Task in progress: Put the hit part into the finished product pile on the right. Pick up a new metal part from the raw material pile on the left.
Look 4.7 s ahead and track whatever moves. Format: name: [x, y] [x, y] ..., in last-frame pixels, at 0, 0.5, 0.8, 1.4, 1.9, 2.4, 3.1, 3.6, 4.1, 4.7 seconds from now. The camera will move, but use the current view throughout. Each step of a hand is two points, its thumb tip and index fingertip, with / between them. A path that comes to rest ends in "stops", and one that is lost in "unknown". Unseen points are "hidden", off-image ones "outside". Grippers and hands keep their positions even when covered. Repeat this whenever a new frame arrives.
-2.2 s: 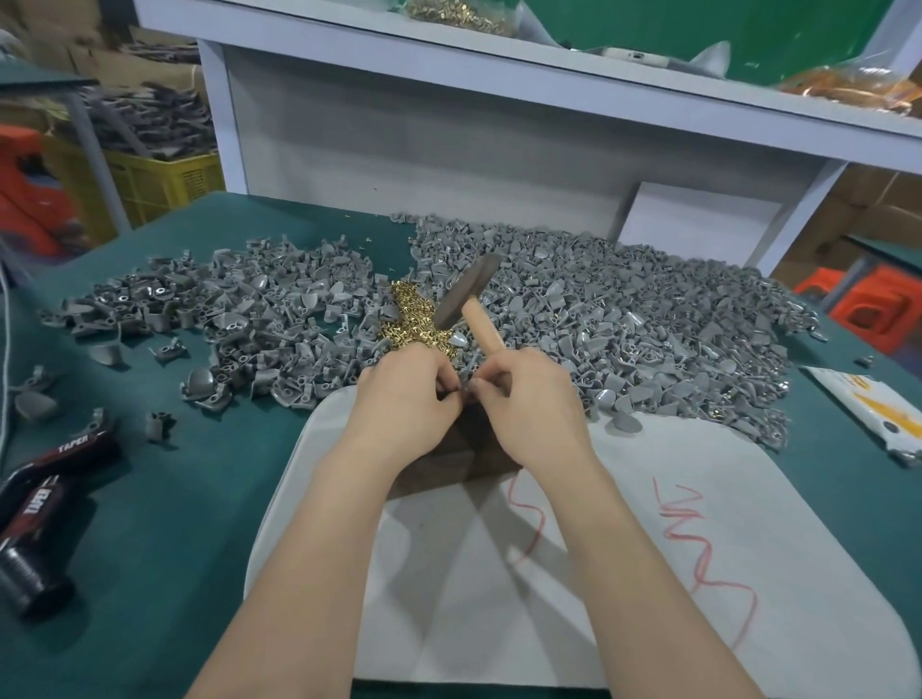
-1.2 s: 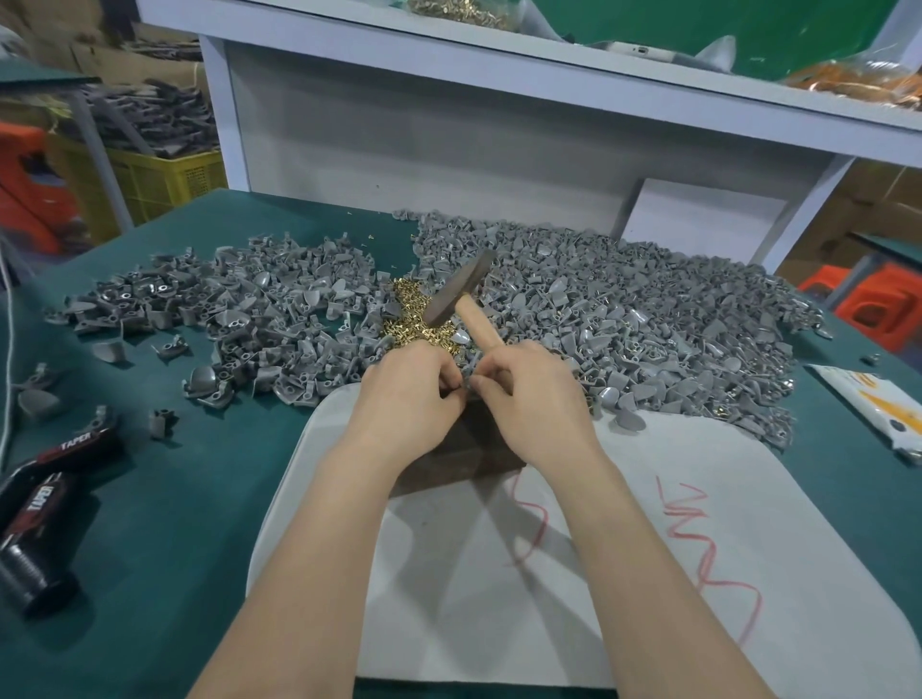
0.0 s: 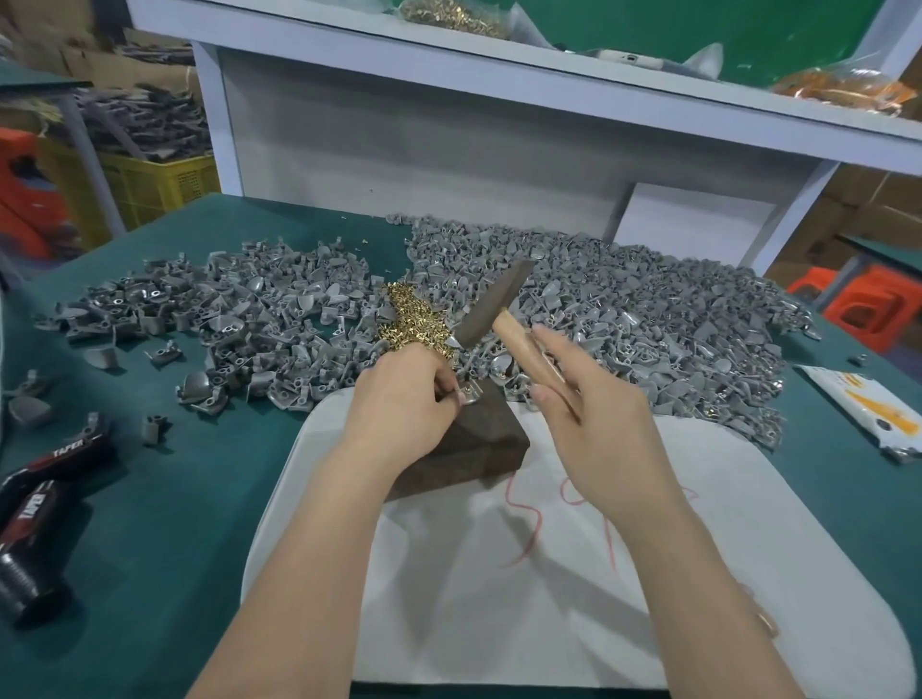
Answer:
hammer with wooden handle: [527, 353] [526, 335] [481, 328] [469, 335] [465, 338] [469, 337] [461, 341] [553, 352] [532, 384] [529, 386]
right hand: [535, 386]/[529, 317] [535, 379]/[498, 352] [476, 372]/[463, 363] [466, 380]/[457, 376] [466, 378]/[457, 378] [467, 380]/[461, 378] [471, 378]/[453, 381] [562, 396]/[544, 328] [546, 407]/[504, 341] [539, 413]/[498, 352]

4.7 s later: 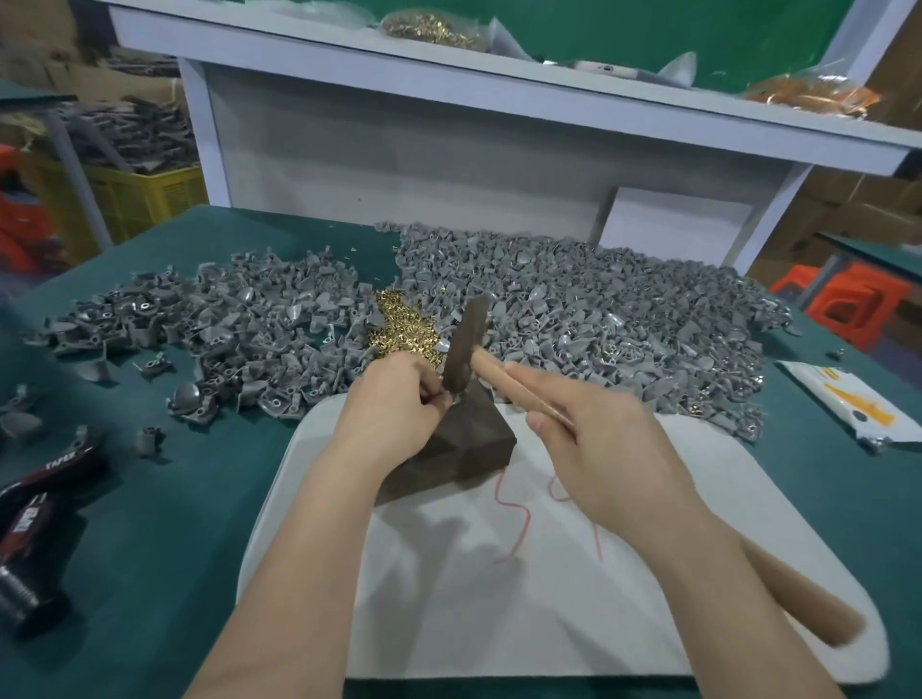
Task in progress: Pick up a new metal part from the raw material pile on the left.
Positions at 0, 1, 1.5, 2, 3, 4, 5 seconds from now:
hammer with wooden handle: [513, 388] [641, 501] stops
small gray metal part: [451, 398] [529, 273] hidden hidden hidden hidden hidden
small gray metal part: hidden hidden hidden [381, 315] [438, 329] [462, 402] [466, 403]
left hand: [448, 394]/[444, 399] [379, 319]/[380, 297] [285, 334]/[281, 319] [371, 310]/[386, 303] [434, 337]/[431, 312] [469, 397]/[464, 403] [467, 399]/[463, 405]
right hand: [524, 414]/[481, 356] [509, 280]/[522, 256] [372, 370]/[356, 360] [379, 329]/[378, 314] [484, 322]/[476, 332] [477, 383]/[468, 382] [474, 387]/[468, 389]

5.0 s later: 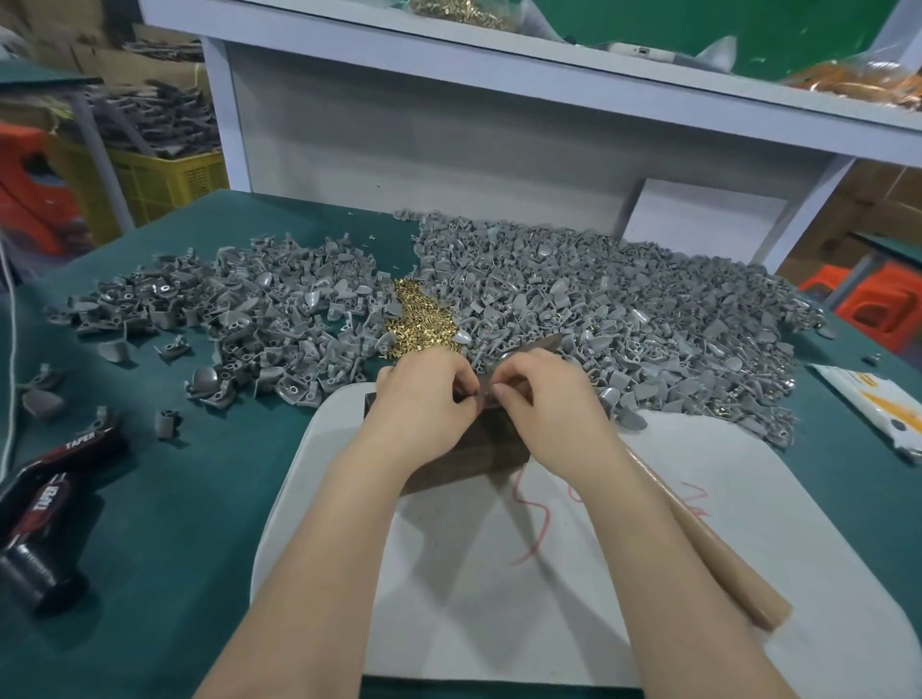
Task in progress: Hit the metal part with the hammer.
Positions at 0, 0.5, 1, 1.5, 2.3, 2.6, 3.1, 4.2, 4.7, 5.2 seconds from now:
hammer with wooden handle: [670, 507] [670, 507] [670, 507] [670, 507] [561, 384] [550, 387] [577, 337] [521, 393] stops
small gray metal part: [486, 396] [485, 395] [486, 397] [493, 397] [479, 391] [477, 391] [479, 386] [544, 284] hidden hidden
left hand: [488, 392]/[484, 398] [486, 390]/[480, 396] [495, 392]/[480, 401] [488, 394]/[484, 404] [470, 388]/[472, 396] [477, 390]/[472, 396] [475, 384]/[468, 393] [428, 316]/[426, 296] [312, 333]/[307, 311] [407, 305]/[419, 287]
right hand: [495, 381]/[488, 382] [492, 371]/[482, 364] [494, 378]/[487, 385] [526, 366]/[518, 363] [562, 406]/[531, 354] [552, 413]/[512, 341] [574, 372]/[550, 295] [525, 287]/[537, 267] [402, 347]/[382, 337] [422, 308]/[412, 301]

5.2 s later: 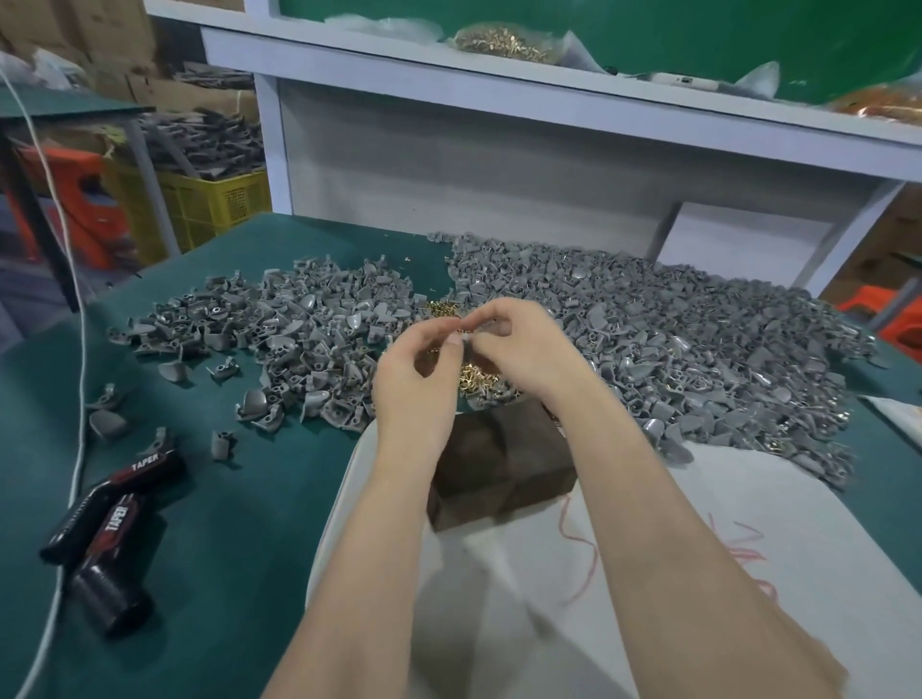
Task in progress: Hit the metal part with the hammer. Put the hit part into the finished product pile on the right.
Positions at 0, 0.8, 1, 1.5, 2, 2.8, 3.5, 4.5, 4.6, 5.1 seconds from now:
small gray metal part: [465, 336] [371, 332] [372, 331] [407, 332] [503, 367] [533, 409] [529, 417] stops
left hand: [455, 334]/[468, 318] [353, 337]/[356, 328] [360, 338]/[362, 330] [405, 336]/[400, 329] [502, 373]/[511, 372] [527, 398]/[513, 397] [519, 406]/[521, 410] stops
right hand: [468, 336]/[458, 330] [452, 374]/[445, 373] [465, 369]/[453, 371] [461, 376]/[460, 364] [534, 343]/[528, 339] [571, 386]/[568, 377] [530, 401]/[525, 397] [526, 407]/[522, 412] [525, 407]/[523, 409] [529, 406]/[530, 412]

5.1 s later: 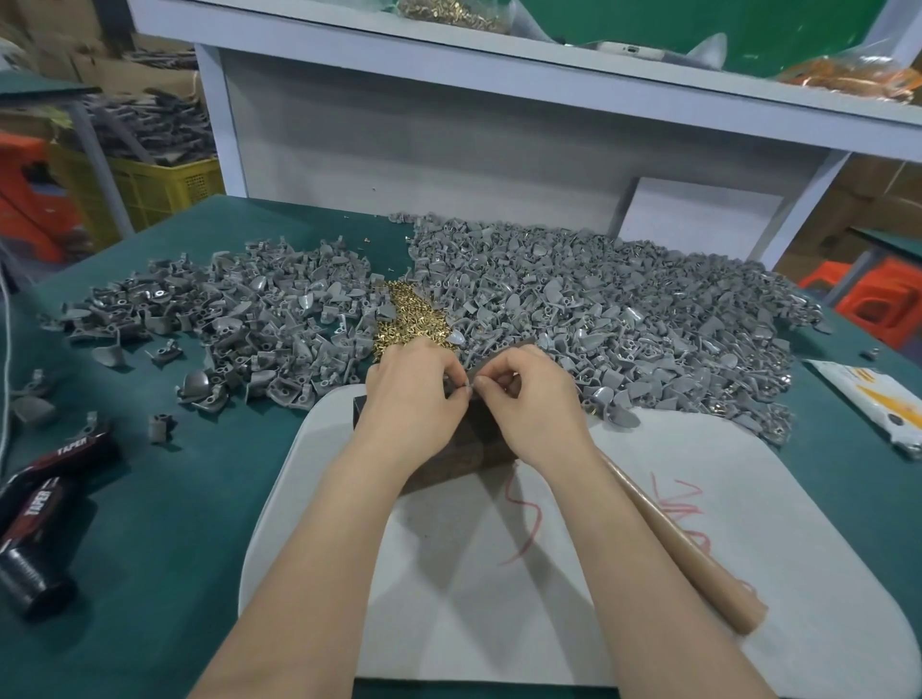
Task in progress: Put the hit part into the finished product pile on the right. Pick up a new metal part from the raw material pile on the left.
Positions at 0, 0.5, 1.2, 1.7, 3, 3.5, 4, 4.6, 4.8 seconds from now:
hammer with wooden handle: [648, 512] [648, 512] [648, 512] [648, 512] [536, 402] [592, 337] [550, 395] [536, 388] [555, 347]
right hand: [477, 377]/[477, 383] [477, 373]/[477, 378] [495, 366]/[484, 366] [478, 372]/[473, 380] [540, 391]/[552, 411] [598, 360]/[590, 299] [552, 414]/[511, 357] [554, 405]/[508, 354] [563, 373]/[524, 309]

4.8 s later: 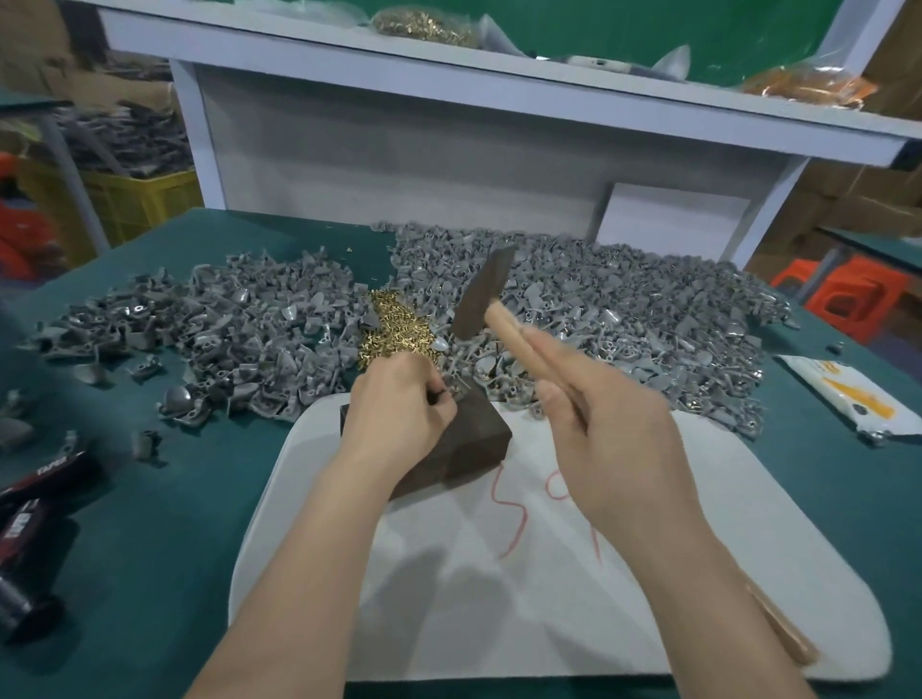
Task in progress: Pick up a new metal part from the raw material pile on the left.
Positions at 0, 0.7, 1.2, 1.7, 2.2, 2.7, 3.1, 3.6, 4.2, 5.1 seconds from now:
hammer with wooden handle: [526, 352] [528, 383] [546, 433] stops
small gray metal part: [455, 388] [453, 386] [473, 312] hidden hidden hidden hidden hidden hidden hidden
small gray metal part: hidden hidden hidden hidden [385, 325] [346, 311] [370, 315] [364, 318] stops
left hand: [444, 389]/[438, 400] [433, 381]/[440, 387] [416, 336]/[414, 315] [272, 345]/[259, 324] [382, 329]/[385, 310] [328, 306]/[326, 311] [364, 308]/[362, 310] [358, 309]/[356, 312] stops
right hand: [541, 376]/[499, 316] [522, 398]/[527, 381] [467, 312]/[461, 301] [346, 376]/[335, 373] [383, 312]/[388, 313] [415, 362]/[410, 352] [414, 363]/[411, 346] [411, 369]/[413, 356] [403, 367]/[402, 366] [407, 364]/[403, 357]

